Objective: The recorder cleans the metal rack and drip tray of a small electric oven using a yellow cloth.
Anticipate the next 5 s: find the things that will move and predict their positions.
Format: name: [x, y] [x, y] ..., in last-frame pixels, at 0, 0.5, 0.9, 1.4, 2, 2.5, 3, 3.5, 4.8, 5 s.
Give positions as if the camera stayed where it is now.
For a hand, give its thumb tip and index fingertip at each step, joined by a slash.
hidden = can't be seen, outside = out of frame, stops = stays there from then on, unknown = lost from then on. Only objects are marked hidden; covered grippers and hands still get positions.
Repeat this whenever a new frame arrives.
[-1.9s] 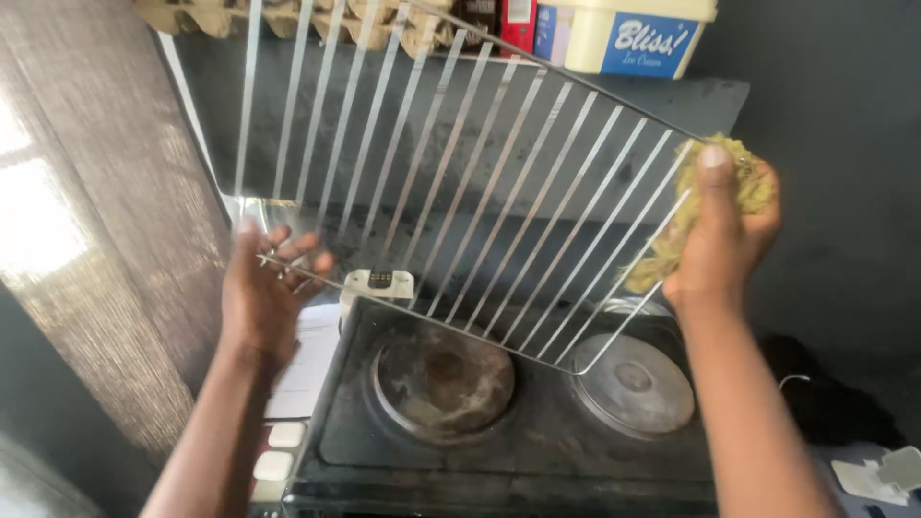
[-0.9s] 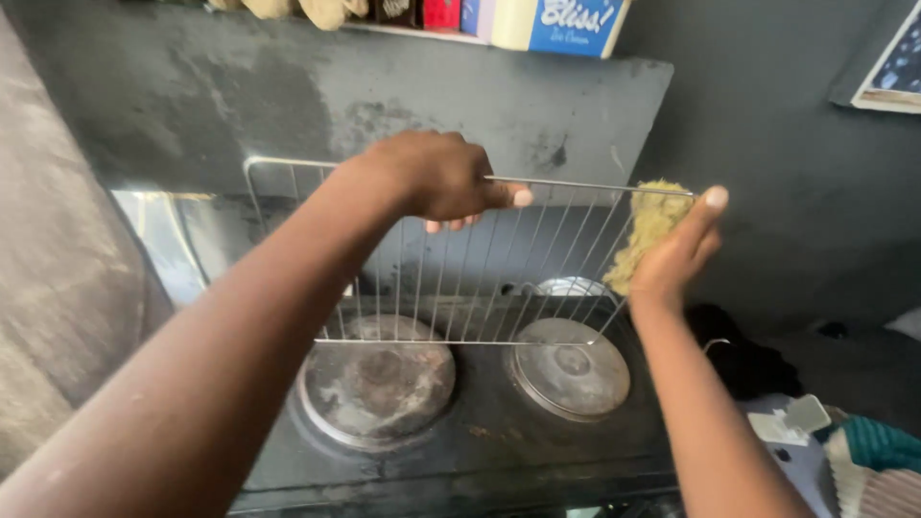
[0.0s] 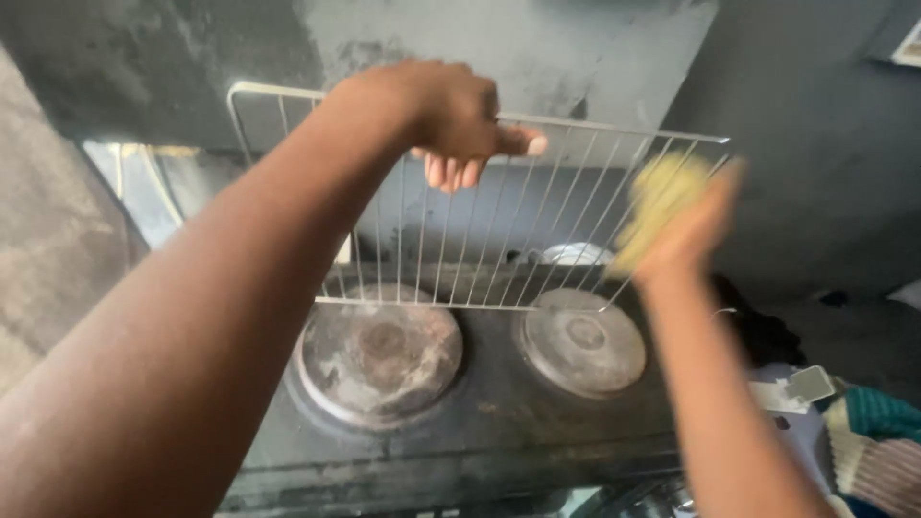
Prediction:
metal wire oven rack: [463, 213] [468, 216] [474, 214] [481, 224] [475, 216] [477, 219] [465, 222] [473, 219] [453, 299] [449, 301]
yellow cloth: [662, 204] [632, 242] [610, 268] [627, 260] [619, 270] [668, 210] [714, 127] [682, 240] [569, 266] [574, 200]
left hand: [549, 142]/[461, 186] [545, 133]/[462, 179] [548, 136]/[461, 178] [544, 141]/[460, 181] [542, 135]/[457, 175] [543, 139]/[458, 180] [536, 140]/[453, 179] [546, 143]/[462, 184] [513, 217]/[462, 182] [512, 221]/[460, 187]
right hand: [734, 173]/[692, 161] [698, 210]/[686, 196] [672, 234]/[651, 221] [689, 227]/[665, 220] [679, 236]/[650, 231] [733, 173]/[696, 170] [803, 98]/[742, 96] [728, 225]/[702, 215] [567, 326]/[558, 271] [565, 257]/[554, 204]

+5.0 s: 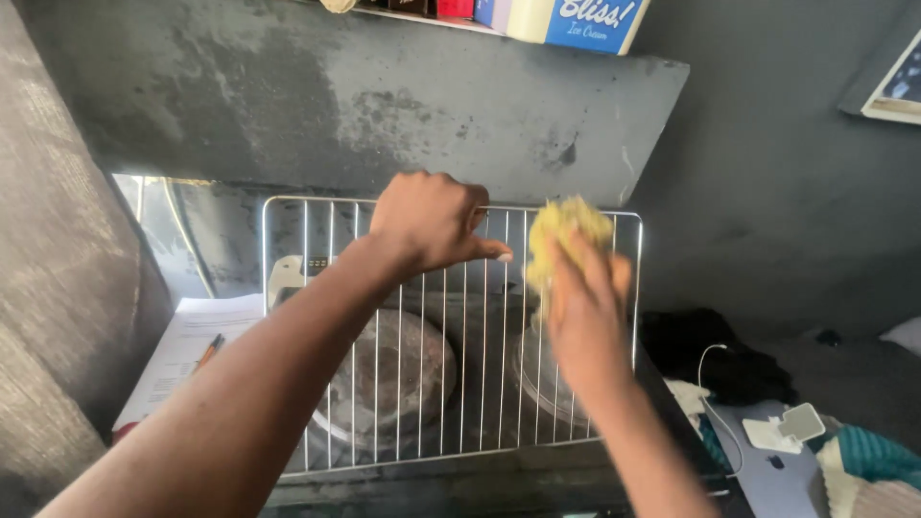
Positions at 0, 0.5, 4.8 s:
metal wire oven rack: [449, 331] [442, 329] [460, 365]
yellow cloth: [567, 242] [568, 270] outside
right hand: [558, 294]/[549, 245] [560, 314]/[553, 277] outside

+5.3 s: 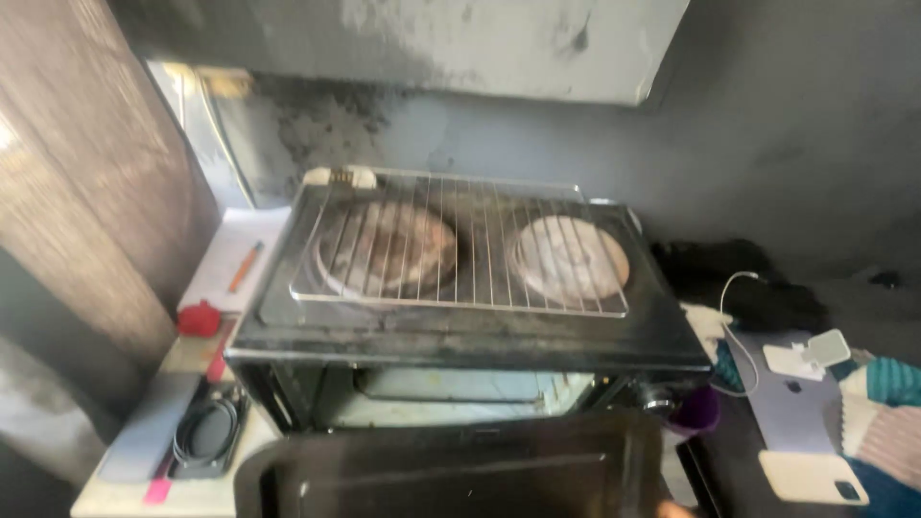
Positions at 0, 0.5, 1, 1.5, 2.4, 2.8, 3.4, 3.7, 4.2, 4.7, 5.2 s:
yellow cloth: [627, 465] [678, 364] [622, 281] [569, 211] [500, 222] [373, 249] [499, 296] [363, 258] [363, 199] [450, 199] [506, 210]
black drip tray: [451, 413] [466, 311] [452, 256] [459, 266] [454, 257] [463, 263] [459, 259] [459, 255] [446, 249] [455, 245] [454, 252]

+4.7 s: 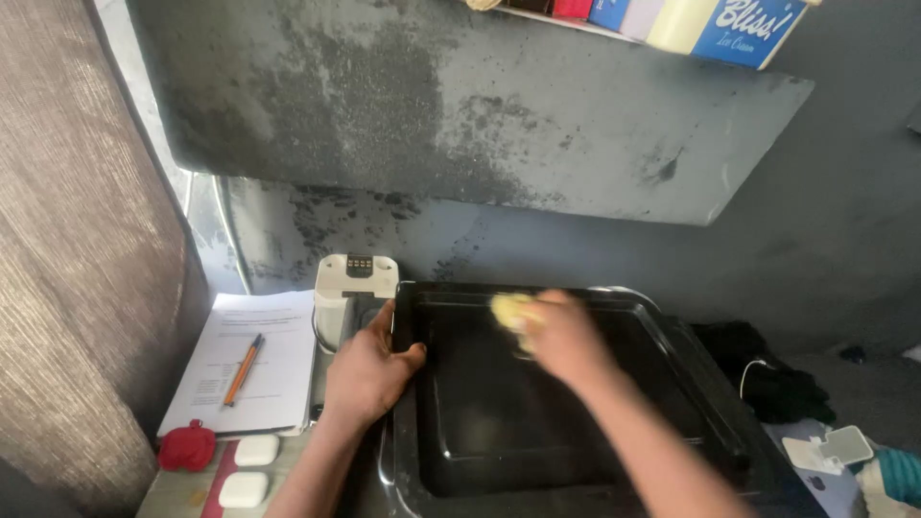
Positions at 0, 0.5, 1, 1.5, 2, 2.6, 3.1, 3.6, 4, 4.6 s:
yellow cloth: [515, 315] [573, 327] [451, 305] [410, 325] [402, 480] outside outside [764, 463] [736, 444] [636, 318]
left hand: [421, 352]/[383, 302] [417, 359]/[385, 307] [423, 361]/[388, 310] [393, 313]/[403, 320] [415, 330]/[391, 299] [425, 337]/[395, 297] [416, 331]/[389, 293] [419, 330]/[393, 294] [548, 334]/[507, 306] [575, 356]/[544, 313]
right hand: [525, 327]/[522, 315] [582, 350]/[570, 326] [478, 317]/[467, 292] [418, 338]/[405, 313] [430, 507]/[401, 487] outside [493, 514]/[516, 512] [743, 454]/[755, 450] [721, 431]/[742, 435] [640, 299]/[654, 305]

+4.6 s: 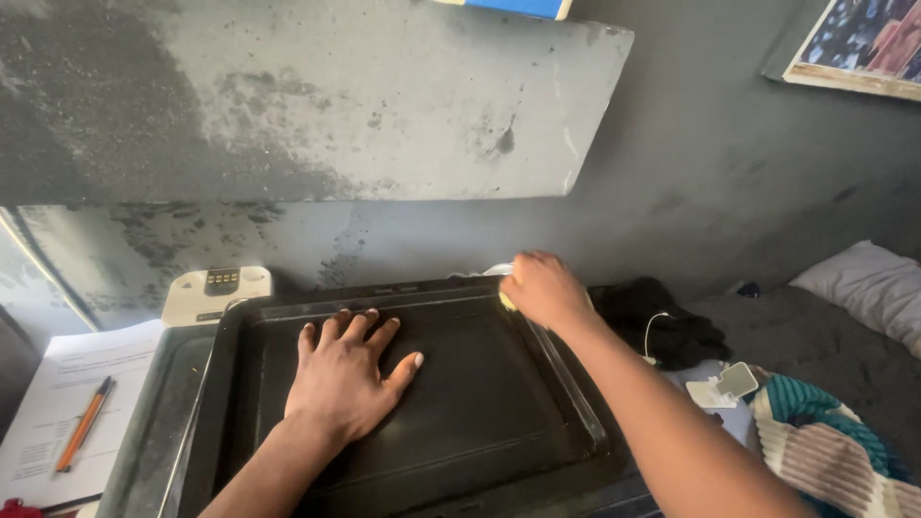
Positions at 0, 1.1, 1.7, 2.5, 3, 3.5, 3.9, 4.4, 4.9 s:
yellow cloth: [509, 298] [538, 349] [499, 295] [430, 320] [261, 359] [319, 428] [384, 503] [597, 457] [475, 337]
black drip tray: [403, 403] [399, 392] [391, 396] [391, 397] [403, 398] [416, 386] [415, 398] [410, 395] [394, 397]
left hand: [417, 356]/[392, 311] [422, 349]/[386, 309] [391, 342]/[364, 301] [220, 339]/[208, 323] [219, 334]/[217, 323] [237, 329]/[231, 327] [239, 333]/[234, 323] [236, 328]/[236, 318] [212, 329]/[215, 318]
right hand: [510, 277]/[528, 282] [544, 338]/[534, 325] [509, 319]/[490, 294] [432, 324]/[426, 300] [255, 361]/[250, 334] outside/[271, 517] outside/[395, 517] [590, 446]/[571, 419] [467, 300]/[472, 280]

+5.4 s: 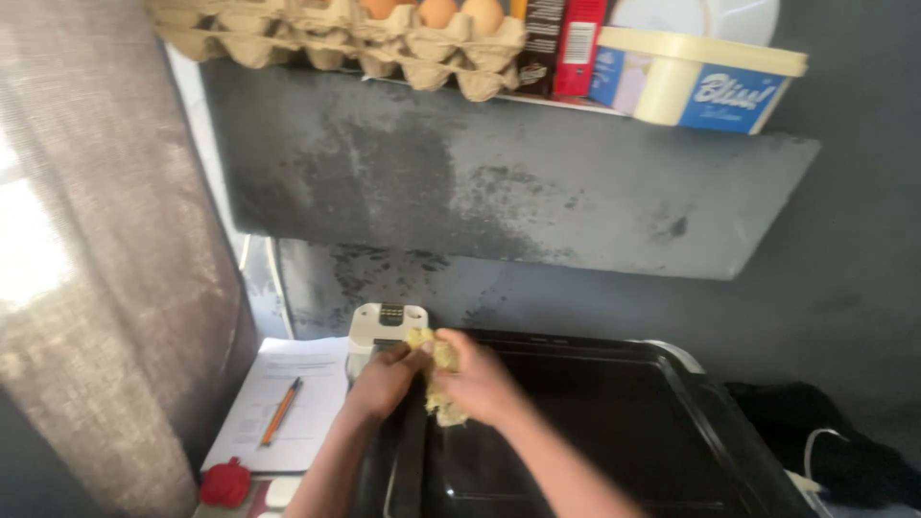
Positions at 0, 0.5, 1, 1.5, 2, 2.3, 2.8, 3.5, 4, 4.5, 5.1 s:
yellow cloth: [437, 374] [436, 374] [433, 391] [443, 364] [464, 366] [462, 368] [406, 461] [652, 393] [494, 419] [650, 372] [702, 480]
black drip tray: [568, 435] [573, 437] [574, 440] [568, 435] [571, 446] [568, 435] [564, 439] [547, 439] [561, 439] stops
left hand: [428, 347]/[421, 351] [424, 369]/[430, 366] [411, 379]/[427, 365] [413, 356]/[421, 367] [419, 378]/[429, 371] [417, 362]/[416, 344] [427, 361]/[414, 338] [436, 378]/[415, 333] stops
right hand: [438, 374]/[440, 333] [442, 379]/[435, 342] [428, 386]/[420, 359] [438, 348]/[427, 330] [487, 361]/[466, 340] [473, 375]/[461, 349] [427, 494]/[403, 461] [669, 424]/[665, 384] [542, 466]/[503, 426] [671, 403]/[659, 368] [716, 505]/[714, 466]

